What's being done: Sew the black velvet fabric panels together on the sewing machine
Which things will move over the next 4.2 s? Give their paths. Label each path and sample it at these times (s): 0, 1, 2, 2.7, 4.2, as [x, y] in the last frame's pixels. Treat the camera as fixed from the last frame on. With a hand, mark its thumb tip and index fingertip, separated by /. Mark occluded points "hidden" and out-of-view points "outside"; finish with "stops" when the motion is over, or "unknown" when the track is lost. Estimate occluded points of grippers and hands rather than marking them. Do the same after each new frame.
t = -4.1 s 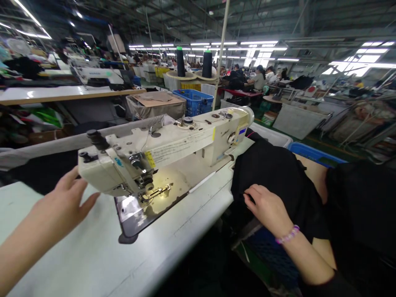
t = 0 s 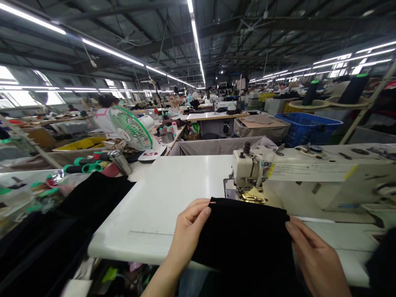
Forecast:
black velvet fabric panel: [246, 238] [242, 248] [257, 245] [223, 242] [226, 205]
left hand: [212, 208]/[217, 209] [209, 207]/[206, 208] [211, 208]/[198, 206] [234, 200]/[235, 199] [234, 240]/[251, 235]
right hand: [285, 225]/[281, 219] [286, 230]/[287, 224] [283, 218]/[283, 221] [256, 276]/[249, 278] [257, 239]/[245, 233]

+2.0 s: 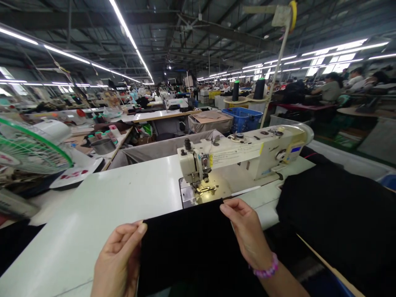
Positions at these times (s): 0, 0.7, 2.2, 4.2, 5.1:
black velvet fabric panel: [189, 250] [170, 258] [172, 217] [154, 195] [154, 195]
black velvet fabric panel: [340, 219] [340, 219] [340, 219] [315, 211] [214, 271]
left hand: [151, 226]/[136, 230] [188, 202]/[188, 201] [191, 243]/[207, 229] [216, 246]/[219, 209] [218, 263]/[215, 198]
right hand: [221, 206]/[224, 207] [209, 270]/[203, 276] [210, 231]/[199, 231] [270, 231]/[272, 237] [227, 253]/[219, 255]

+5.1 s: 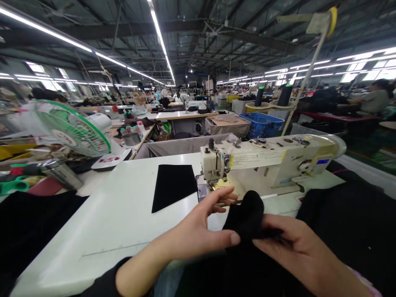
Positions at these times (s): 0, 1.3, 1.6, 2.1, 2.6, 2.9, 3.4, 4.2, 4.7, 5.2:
black velvet fabric panel: [251, 235] [221, 244] [222, 232] [222, 237] [217, 235] [215, 238] [212, 237] [214, 241] [210, 244] [209, 244]
left hand: [240, 244]/[237, 191] [188, 254]/[197, 249] [207, 205]/[206, 206] [204, 212]/[207, 209] [189, 215]/[193, 209] [181, 212]/[184, 210] [178, 209]/[177, 209] [181, 214]/[180, 215] [174, 212]/[173, 215] [173, 213]/[171, 217]
right hand: [249, 238]/[240, 239] [253, 247]/[253, 257] [248, 217]/[247, 220] [247, 218]/[250, 225] [245, 215]/[245, 212] [249, 212]/[248, 209] [249, 211]/[249, 208] [252, 214]/[253, 210] [250, 214]/[251, 211] [249, 214]/[249, 210]

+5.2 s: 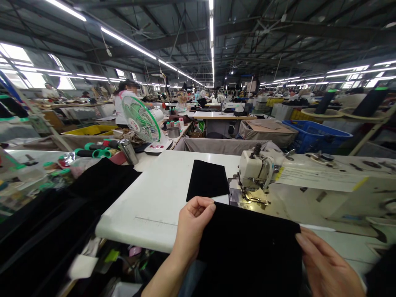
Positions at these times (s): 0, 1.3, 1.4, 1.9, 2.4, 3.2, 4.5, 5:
black velvet fabric panel: [252, 250] [245, 239] [234, 232] [223, 239] [227, 238] [224, 207] [220, 180] [211, 184]
left hand: [216, 205]/[212, 208] [214, 202]/[198, 205] [211, 193]/[196, 197] [237, 196]/[238, 196] [238, 194]/[238, 193] [247, 230]/[252, 232] [238, 188]/[239, 188] [221, 190]/[219, 176]
right hand: [298, 237]/[296, 232] [288, 226]/[291, 223] [277, 230]/[281, 220] [261, 270]/[257, 271] [271, 265]/[259, 261] [267, 257]/[253, 249] [293, 228]/[286, 220] unknown

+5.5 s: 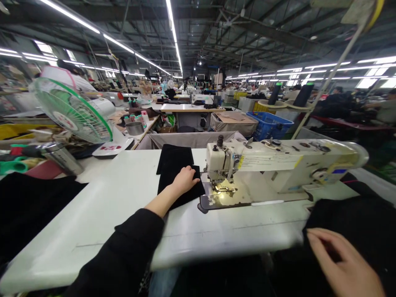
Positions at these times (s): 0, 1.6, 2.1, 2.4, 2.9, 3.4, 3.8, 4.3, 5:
black velvet fabric panel: [353, 231] [353, 231] [353, 231] outside outside outside outside hidden [240, 200]
left hand: [199, 179]/[197, 176] [168, 202]/[185, 192] [201, 191]/[209, 177] [197, 213]/[208, 197] [210, 231]/[222, 207] [216, 239]/[230, 216] [215, 238]/[226, 216] [294, 286]/[318, 258] [207, 149]/[198, 154]
right hand: [299, 239]/[297, 235] [267, 247]/[259, 236] [343, 263]/[343, 251] [345, 252]/[344, 263] [328, 243]/[328, 247] [339, 243]/[334, 250] [342, 243]/[339, 251] [320, 274]/[313, 281] [280, 178]/[283, 184]

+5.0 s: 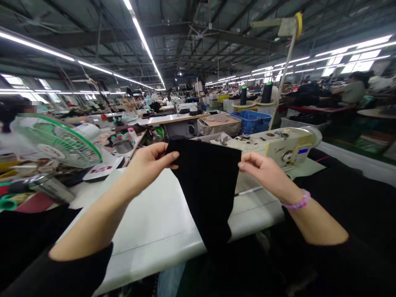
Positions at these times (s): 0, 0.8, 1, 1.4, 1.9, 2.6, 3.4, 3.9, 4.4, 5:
black velvet fabric panel: [207, 186] [192, 230] [194, 227] [193, 219] [187, 222] [187, 225] [184, 222] [188, 220] [172, 226] [189, 227]
left hand: [178, 153]/[175, 158] [160, 247]/[161, 259] [167, 214]/[165, 227] [171, 206]/[173, 205] [166, 210]/[165, 206] [159, 205]/[161, 205] [155, 206]/[148, 212] [158, 209]/[144, 217] [177, 184]/[176, 185] [199, 191]/[197, 190]
right hand: [241, 165]/[245, 169] [233, 234]/[236, 244] [219, 206]/[223, 214] [211, 198]/[213, 200] [214, 199]/[216, 196] [223, 198]/[225, 194] [221, 197]/[224, 194] [218, 193]/[220, 195] [212, 245]/[210, 242] [225, 240]/[216, 243]

